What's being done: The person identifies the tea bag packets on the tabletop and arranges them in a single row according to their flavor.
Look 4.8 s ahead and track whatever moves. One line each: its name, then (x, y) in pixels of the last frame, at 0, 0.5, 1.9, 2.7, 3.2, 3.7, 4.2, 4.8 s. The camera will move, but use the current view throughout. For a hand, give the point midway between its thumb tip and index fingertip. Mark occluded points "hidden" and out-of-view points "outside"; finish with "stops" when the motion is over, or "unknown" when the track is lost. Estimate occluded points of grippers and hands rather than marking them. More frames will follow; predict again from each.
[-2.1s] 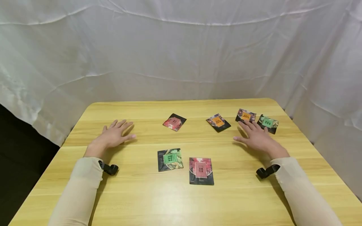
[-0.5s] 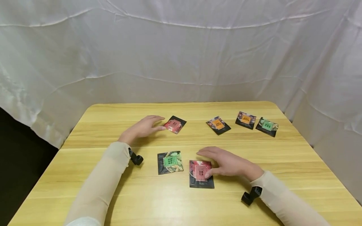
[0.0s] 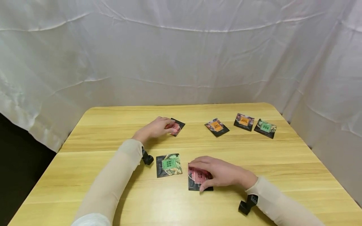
red tea bag packet: (175, 127) (177, 126) (169, 131) (150, 133) (139, 133) (134, 134) stops
left hand: (177, 125) (182, 128) (171, 131) (153, 134) (139, 134) (133, 133) stops

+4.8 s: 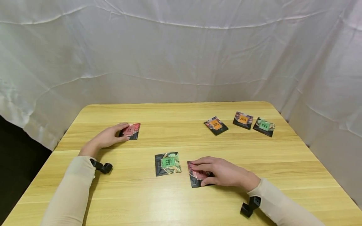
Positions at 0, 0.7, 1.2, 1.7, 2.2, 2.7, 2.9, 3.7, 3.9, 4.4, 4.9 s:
red tea bag packet: (200, 174) (200, 172) (201, 169) (199, 164) (197, 155) (193, 146) (190, 143) (175, 138) (170, 137) (159, 134) (150, 131)
right hand: (197, 176) (197, 174) (198, 172) (197, 164) (194, 156) (190, 147) (186, 144) (171, 139) (167, 137) (155, 134) (147, 132)

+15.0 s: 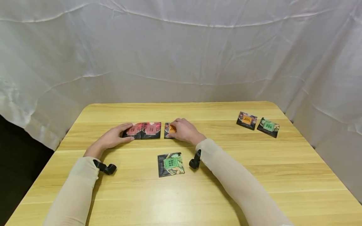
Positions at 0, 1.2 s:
right hand: (169, 130) (188, 125)

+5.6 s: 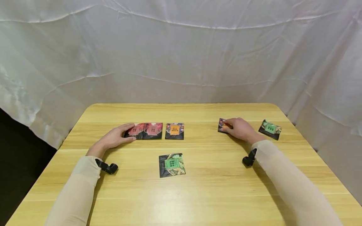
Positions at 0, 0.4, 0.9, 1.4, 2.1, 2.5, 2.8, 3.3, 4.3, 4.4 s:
orange tea bag packet: (227, 126) (220, 127) (209, 130) (197, 131) (192, 131) stops
right hand: (223, 125) (215, 127) (204, 129) (193, 131) (188, 131) (188, 130) (189, 129) (184, 136) (168, 173) (168, 174)

